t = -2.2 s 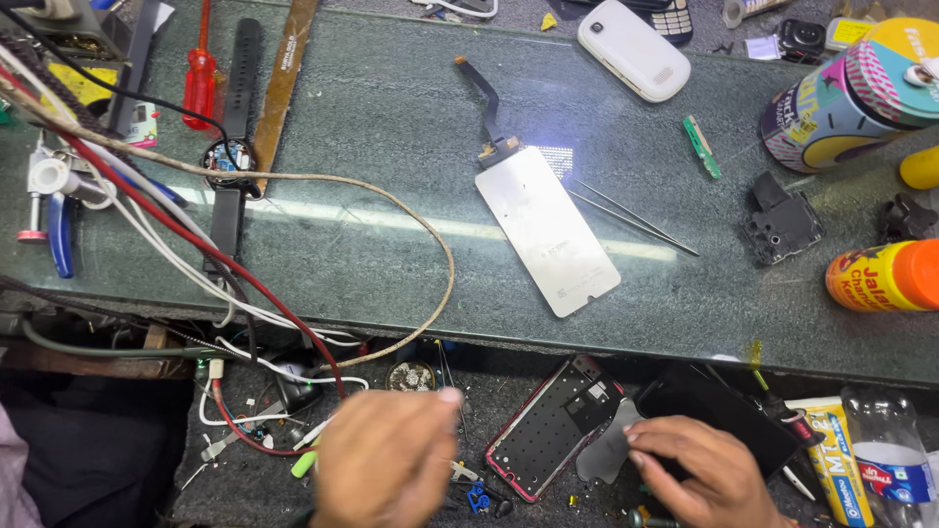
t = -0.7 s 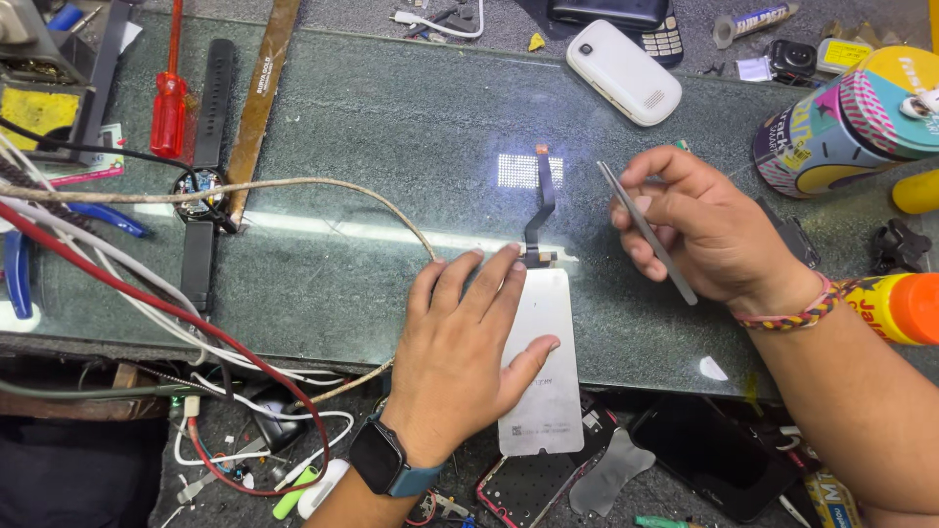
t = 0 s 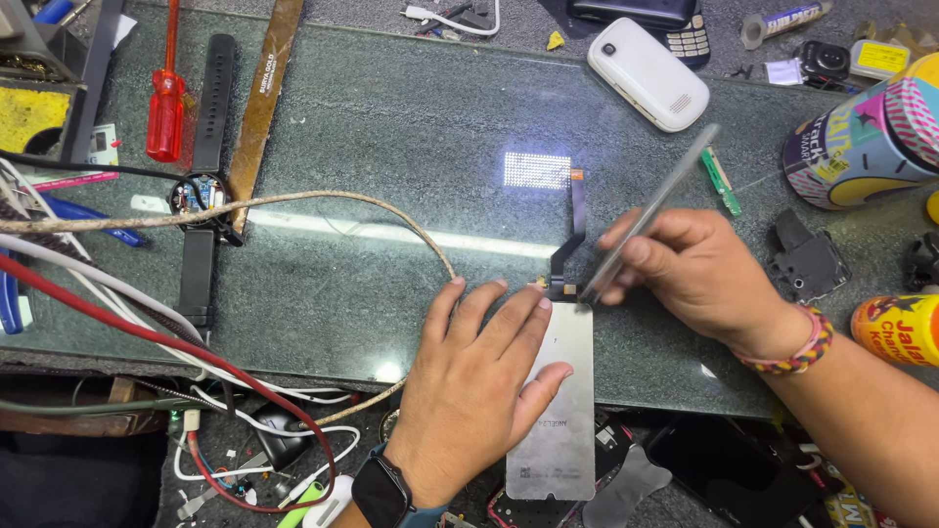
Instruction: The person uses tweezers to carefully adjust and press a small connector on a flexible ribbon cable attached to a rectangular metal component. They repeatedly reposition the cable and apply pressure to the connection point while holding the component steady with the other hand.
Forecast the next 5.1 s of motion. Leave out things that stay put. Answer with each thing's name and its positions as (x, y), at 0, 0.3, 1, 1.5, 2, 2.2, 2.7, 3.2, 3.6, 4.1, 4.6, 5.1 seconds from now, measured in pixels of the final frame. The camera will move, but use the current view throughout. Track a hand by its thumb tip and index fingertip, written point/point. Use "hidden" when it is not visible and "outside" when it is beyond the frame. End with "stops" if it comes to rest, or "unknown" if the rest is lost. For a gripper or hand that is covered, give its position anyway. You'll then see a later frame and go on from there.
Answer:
metal tweezers: (648, 216) (648, 249) (637, 281) stops
right hand: (625, 248)/(601, 243) (591, 276)/(622, 253) (574, 293)/(578, 281) (575, 290)/(582, 281) (578, 296)/(585, 284) (577, 294)/(585, 283) (577, 295)/(585, 286) (574, 297)/(585, 286) (573, 292)/(585, 281) stops

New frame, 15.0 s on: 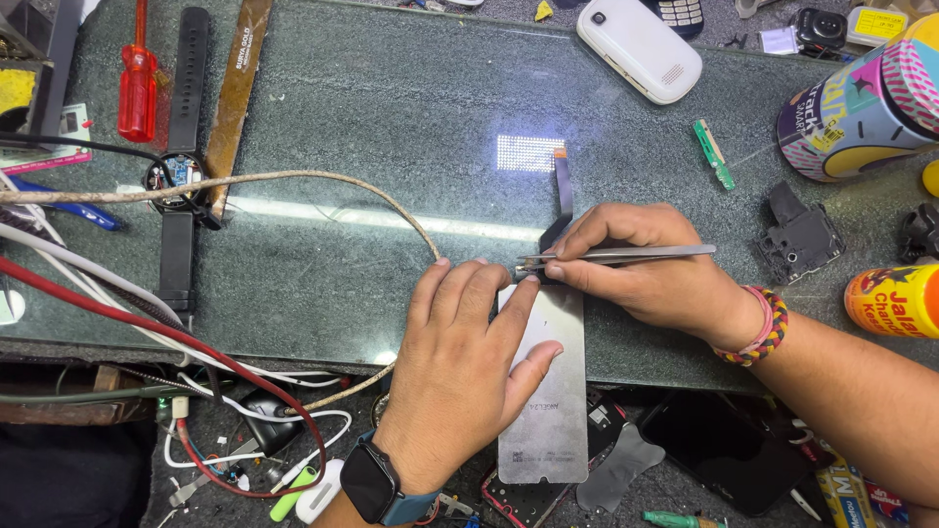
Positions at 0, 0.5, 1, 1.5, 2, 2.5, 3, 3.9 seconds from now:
silver phone display panel with ribbon cable: (549, 381) (549, 382) (549, 383) (544, 389) (536, 395) stops
metal tweezers: (618, 255) (621, 256) (621, 254) (648, 238) (646, 274) (635, 288) (617, 292) hidden
left hand: (556, 352)/(525, 280) (556, 353)/(527, 280) (556, 353)/(528, 281) (556, 361)/(535, 289) (550, 368)/(535, 296) stops
right hand: (560, 273)/(564, 265) (563, 274)/(569, 267) (563, 272)/(569, 266) (580, 255)/(591, 244) (586, 298)/(600, 285) (601, 266)/(579, 262) (555, 264)/(560, 244) (687, 476)/(667, 438)

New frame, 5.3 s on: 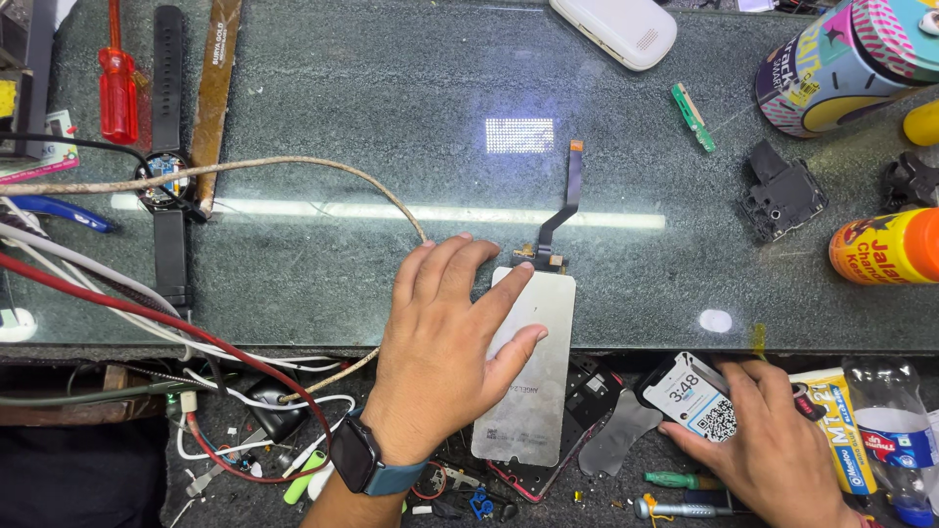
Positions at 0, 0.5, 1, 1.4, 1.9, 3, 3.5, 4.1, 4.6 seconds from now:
metal tweezers: hidden (779, 430) (607, 213) (608, 246) (604, 252) stops
left hand: (539, 335)/(523, 268) (537, 335)/(520, 268) (534, 331)/(516, 264) (534, 327)/(512, 261) (534, 331)/(510, 266) (532, 330)/(507, 266) stops
right hand: (672, 428)/(728, 361) (731, 432)/(703, 399) (571, 245)/(589, 216) (563, 269)/(588, 259) (554, 268)/(583, 261) stops

